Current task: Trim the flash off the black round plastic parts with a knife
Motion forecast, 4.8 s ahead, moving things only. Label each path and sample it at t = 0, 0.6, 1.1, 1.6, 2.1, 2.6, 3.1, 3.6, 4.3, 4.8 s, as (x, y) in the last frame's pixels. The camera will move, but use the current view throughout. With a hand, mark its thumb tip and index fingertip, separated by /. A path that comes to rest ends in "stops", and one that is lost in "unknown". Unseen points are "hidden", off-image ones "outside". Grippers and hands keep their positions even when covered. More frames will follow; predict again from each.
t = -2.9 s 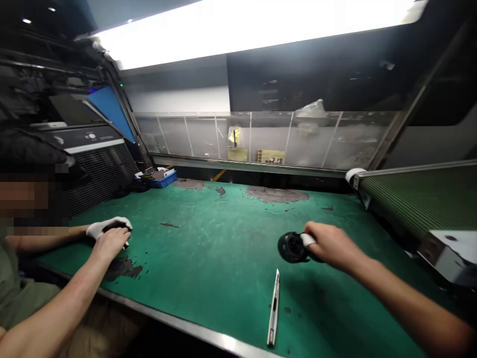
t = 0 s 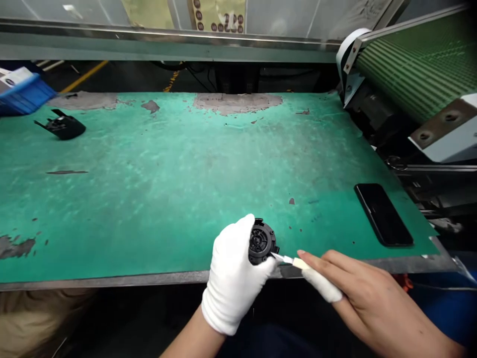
black round plastic part: (261, 243) (245, 217) (247, 215) (241, 241) (243, 244) (240, 250) (242, 247) stops
slim trimming knife: (304, 266) (318, 240) (312, 199) (300, 238) (317, 189) (279, 251) (275, 254) (274, 254) (281, 255) (273, 255)
left hand: (273, 250)/(260, 220) (224, 227)/(222, 188) (257, 229)/(242, 191) (236, 251)/(233, 206) (252, 255)/(238, 213) (260, 275)/(234, 212) (264, 261)/(241, 220) (263, 259)/(241, 219) (268, 265)/(240, 219) (270, 270)/(241, 220)
right hand: (324, 286)/(296, 257) (338, 252)/(309, 234) (327, 209)/(307, 193) (310, 243)/(287, 231) (326, 195)/(310, 184) (297, 255)/(269, 240) (298, 259)/(267, 240) (299, 262)/(267, 241) (295, 261)/(272, 242) (294, 263)/(270, 239)

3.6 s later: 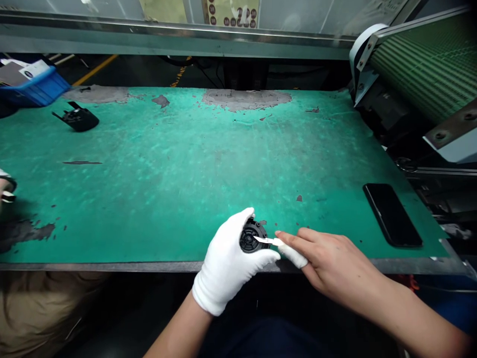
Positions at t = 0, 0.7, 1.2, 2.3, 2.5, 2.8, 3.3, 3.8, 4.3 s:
slim trimming knife: (285, 246) (292, 245) (284, 245) (272, 244) (273, 242) (272, 235) (275, 234) (275, 252) (275, 262)
left hand: (273, 251)/(251, 211) (277, 256)/(249, 211) (278, 261)/(251, 213) (267, 257)/(239, 210) stops
right hand: (307, 255)/(275, 234) (304, 254)/(280, 235) (302, 256)/(278, 233) (284, 250)/(263, 239) (284, 247)/(262, 236) (281, 241)/(264, 228) (291, 242)/(271, 227) (287, 266)/(273, 266) (285, 273)/(268, 271)

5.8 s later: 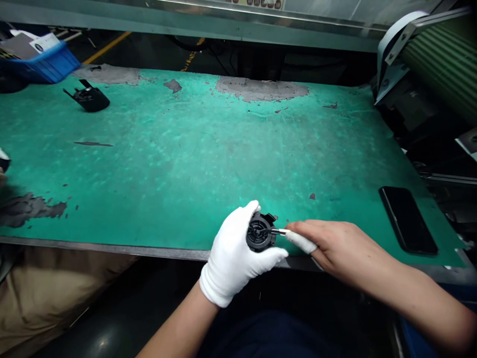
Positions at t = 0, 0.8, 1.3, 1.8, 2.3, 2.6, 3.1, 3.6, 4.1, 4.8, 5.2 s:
black round plastic part: (260, 233) (260, 232) (261, 231) (263, 229) (278, 229) (276, 227) (277, 228) (275, 228) (281, 229) stops
slim trimming knife: (293, 235) (293, 237) (294, 245) (299, 243) (314, 230) (310, 231) (310, 244) (302, 236) (315, 235) (314, 240) (312, 254)
left hand: (285, 253)/(255, 203) (285, 252)/(255, 204) (284, 250)/(256, 205) (285, 243)/(252, 204) (294, 258)/(254, 213) (295, 244)/(264, 204) (297, 245)/(267, 205) (291, 243)/(271, 218) (295, 255)/(260, 210) (297, 245)/(269, 204) (301, 247)/(269, 205)
right hand: (310, 241)/(286, 234) (308, 246)/(289, 243) (317, 259)/(293, 254) (297, 256)/(284, 255) (320, 235)/(296, 223) (321, 238)/(299, 230) (322, 255)/(299, 241) (305, 246)/(286, 228) (324, 242)/(301, 231) (325, 250)/(301, 239) (328, 269)/(300, 252)

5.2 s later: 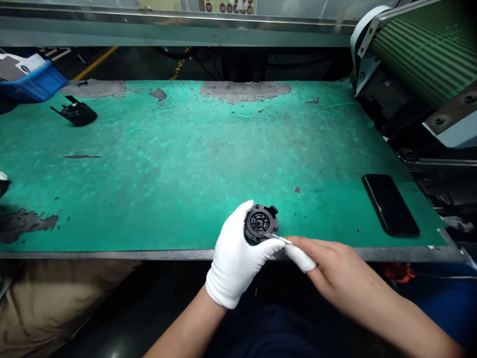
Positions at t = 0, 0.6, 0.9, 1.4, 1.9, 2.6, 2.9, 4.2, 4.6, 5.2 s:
black round plastic part: (260, 224) (259, 226) (259, 225) (260, 224) (259, 223) (262, 227) (258, 228) (261, 232) stops
slim trimming knife: (293, 246) (293, 234) (288, 228) (288, 220) (296, 234) (302, 234) (299, 237) (296, 248) (296, 247) (290, 247)
left hand: (281, 239)/(250, 203) (279, 241)/(251, 207) (280, 239)/(260, 209) (276, 234)/(262, 209) (283, 233)/(257, 213) (284, 240)/(263, 214) (272, 254)/(262, 206) (284, 249)/(258, 211) stops
right hand: (308, 259)/(283, 245) (300, 243)/(280, 228) (295, 234)/(280, 223) (296, 227)/(280, 214) (310, 244)/(293, 230) (309, 239)/(291, 229) (308, 239)/(289, 232) (316, 264)/(285, 241) (315, 264)/(282, 245) (307, 260)/(279, 243)

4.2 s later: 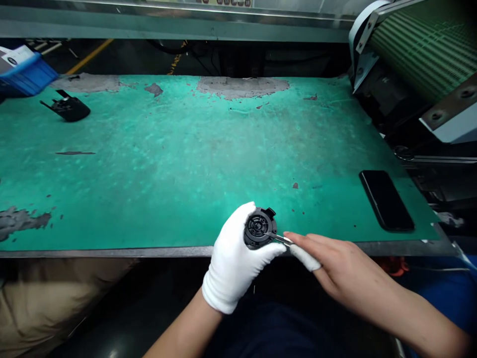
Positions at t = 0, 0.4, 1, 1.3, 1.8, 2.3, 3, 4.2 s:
black round plastic part: (259, 228) (259, 227) (258, 230) (259, 229) (259, 228) (260, 226) (267, 231) (269, 235)
slim trimming knife: (294, 244) (294, 242) (288, 242) (289, 242) (294, 248) (297, 244) (300, 233) (297, 236)
left hand: (282, 244)/(256, 207) (282, 244)/(258, 207) (283, 245)/(260, 208) (282, 245)/(255, 206) (270, 243)/(254, 199) (282, 248)/(257, 199) (281, 242)/(258, 204) (282, 241)/(261, 210)
right hand: (313, 259)/(283, 237) (312, 259)/(280, 240) (305, 255)/(277, 239) (304, 256)/(277, 238) (309, 256)/(281, 247) (310, 248)/(288, 239) (314, 242)/(291, 228) (308, 247)/(290, 229)

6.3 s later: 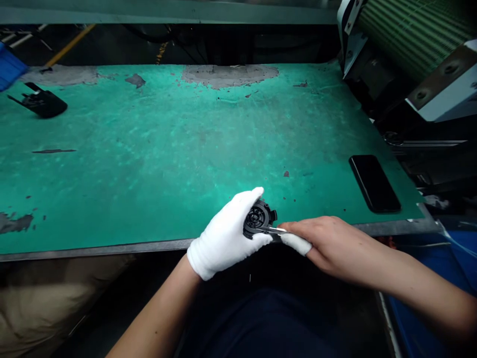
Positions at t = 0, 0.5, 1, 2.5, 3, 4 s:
black round plastic part: (258, 218) (260, 219) (260, 219) (251, 217) (250, 219) (229, 199)
slim trimming knife: (291, 233) (289, 230) (289, 231) (260, 283) (256, 278) (269, 212)
left hand: (272, 237)/(261, 189) (274, 240)/(266, 192) (273, 238)/(268, 190) (268, 231)/(231, 192) (269, 230)/(242, 200) (249, 210)/(217, 175)
right hand: (301, 242)/(277, 234) (301, 236)/(278, 230) (295, 235)/(287, 243) (254, 262)/(249, 289) (253, 263)/(247, 292) (273, 216)/(259, 206)

